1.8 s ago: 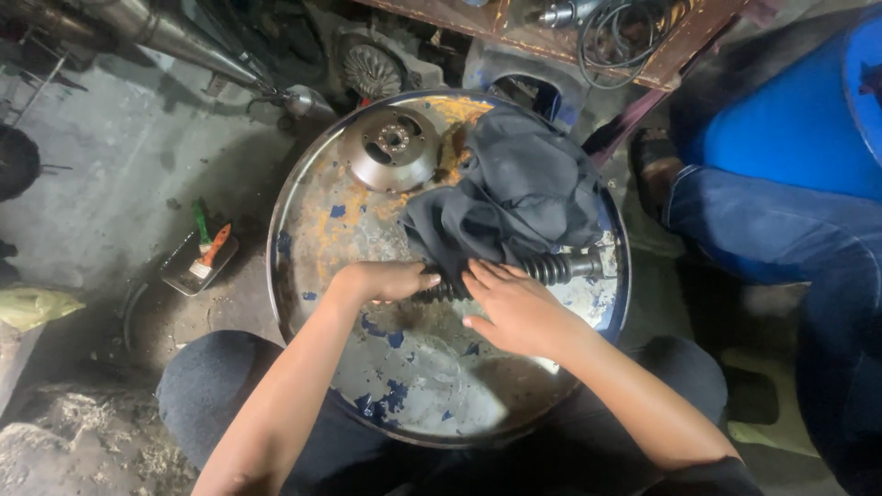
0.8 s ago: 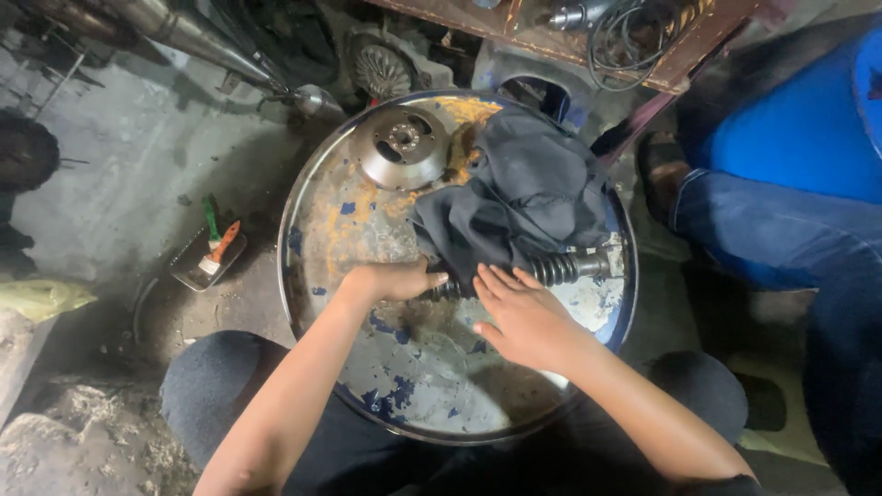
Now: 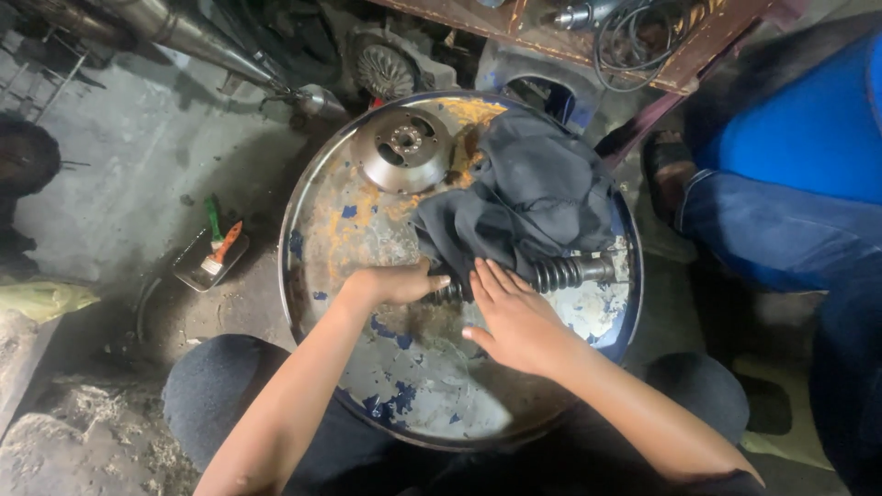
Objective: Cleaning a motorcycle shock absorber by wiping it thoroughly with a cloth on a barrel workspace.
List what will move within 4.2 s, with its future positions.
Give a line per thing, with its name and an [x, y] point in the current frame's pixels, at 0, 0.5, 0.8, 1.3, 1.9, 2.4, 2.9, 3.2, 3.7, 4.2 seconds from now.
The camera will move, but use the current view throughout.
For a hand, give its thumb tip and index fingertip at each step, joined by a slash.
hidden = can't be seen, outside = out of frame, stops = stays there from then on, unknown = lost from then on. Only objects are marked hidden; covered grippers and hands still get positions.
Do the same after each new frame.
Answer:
right hand: [464, 334]/[475, 278] [468, 349]/[476, 284] [466, 344]/[475, 275] [474, 348]/[479, 289] [471, 345]/[476, 286] [463, 346]/[476, 290] [465, 337]/[477, 284] [466, 347]/[479, 292] [469, 353]/[480, 293] [471, 335]/[478, 276]

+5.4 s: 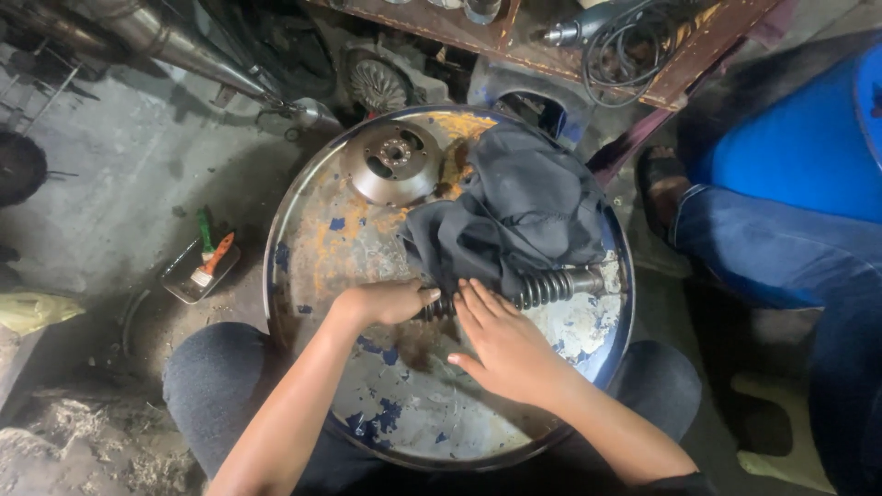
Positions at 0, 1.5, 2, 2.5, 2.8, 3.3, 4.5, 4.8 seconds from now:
right hand: [451, 361]/[457, 302] [443, 339]/[443, 284] [447, 356]/[449, 292] [457, 364]/[453, 303] [452, 358]/[448, 297] [453, 355]/[450, 296] [448, 348]/[457, 289] [446, 350]/[456, 287]

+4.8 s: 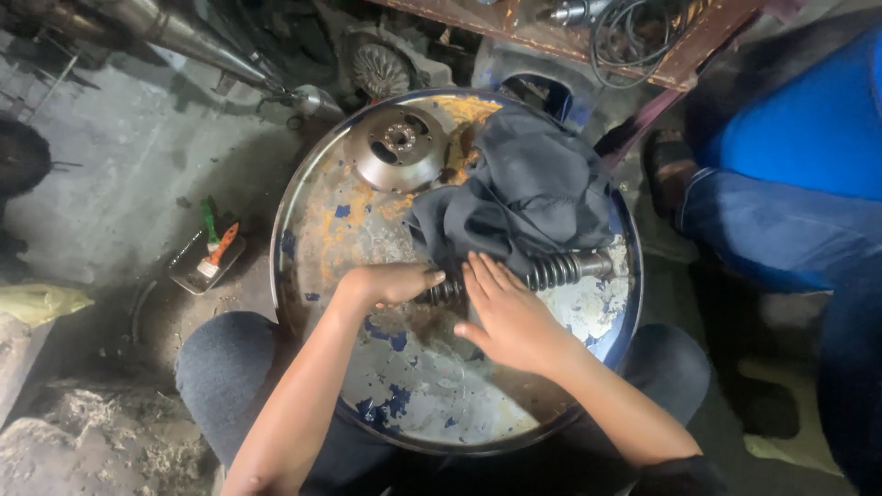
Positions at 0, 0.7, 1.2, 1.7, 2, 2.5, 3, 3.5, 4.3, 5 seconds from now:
left hand: [440, 272]/[427, 274] [446, 273]/[426, 271] [448, 271]/[425, 267] [447, 275]/[428, 272] [444, 278]/[423, 272] [434, 314]/[427, 272] [441, 307]/[429, 280] stops
right hand: [456, 334]/[466, 272] [461, 337]/[462, 281] [469, 346]/[473, 289] [462, 346]/[461, 285] [464, 350]/[460, 293] [465, 327]/[457, 272] [470, 348]/[461, 289] [456, 331]/[456, 273] [468, 328]/[464, 271] [459, 325]/[460, 274]

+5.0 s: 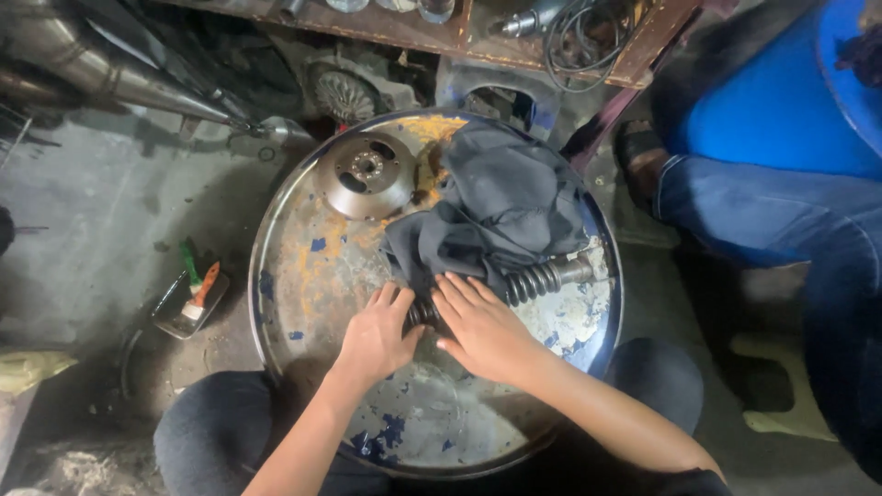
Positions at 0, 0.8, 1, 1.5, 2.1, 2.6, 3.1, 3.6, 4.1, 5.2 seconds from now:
left hand: [423, 331]/[409, 306] [422, 322]/[414, 289] [423, 321]/[412, 282] [412, 319]/[414, 293] [419, 314]/[411, 274] stops
right hand: [441, 346]/[435, 295] [441, 360]/[436, 301] [446, 369]/[441, 310] [434, 350]/[437, 304] [434, 347]/[429, 288] [436, 360]/[432, 300] [434, 337]/[431, 287] [434, 347]/[432, 284] [433, 361]/[432, 298] [440, 364]/[438, 299]

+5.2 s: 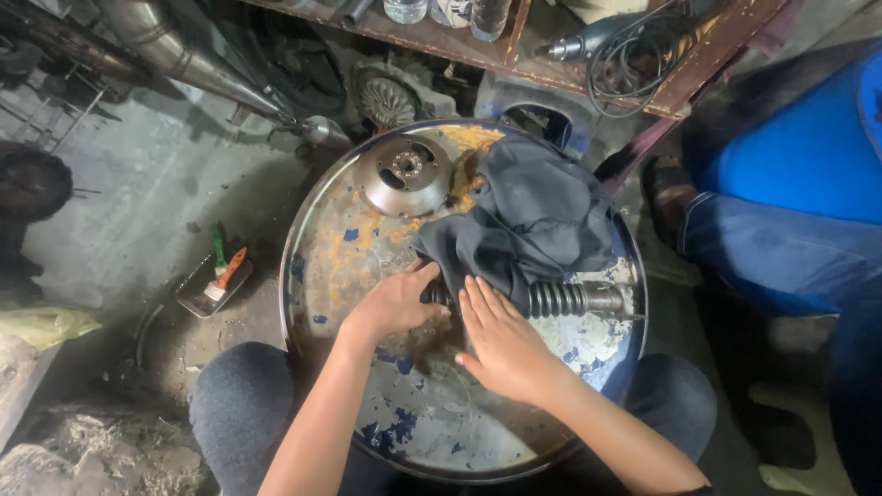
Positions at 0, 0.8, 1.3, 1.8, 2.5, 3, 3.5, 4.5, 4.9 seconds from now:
right hand: [460, 364]/[464, 299] [463, 352]/[463, 289] [465, 367]/[466, 303] [464, 341]/[463, 283] [466, 345]/[461, 287] [465, 355]/[463, 295] [466, 360]/[466, 301] [459, 346]/[462, 284] [455, 362]/[463, 298]

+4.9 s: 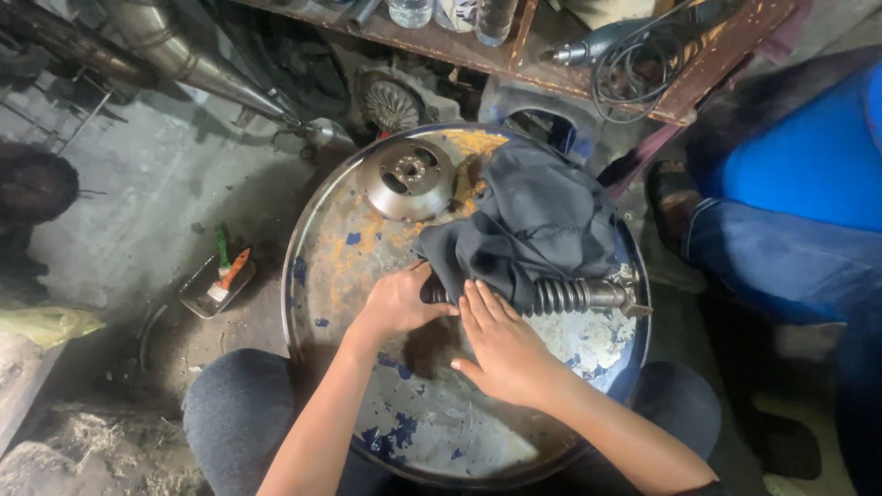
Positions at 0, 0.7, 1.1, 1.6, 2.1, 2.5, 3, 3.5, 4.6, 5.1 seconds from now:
right hand: [457, 369]/[465, 305] [458, 355]/[464, 296] [464, 351]/[464, 288] [462, 361]/[463, 298] [465, 371]/[465, 305] [455, 364]/[455, 303] [455, 356]/[457, 293] [457, 354]/[462, 291] [461, 348]/[465, 287] [463, 375]/[466, 309]

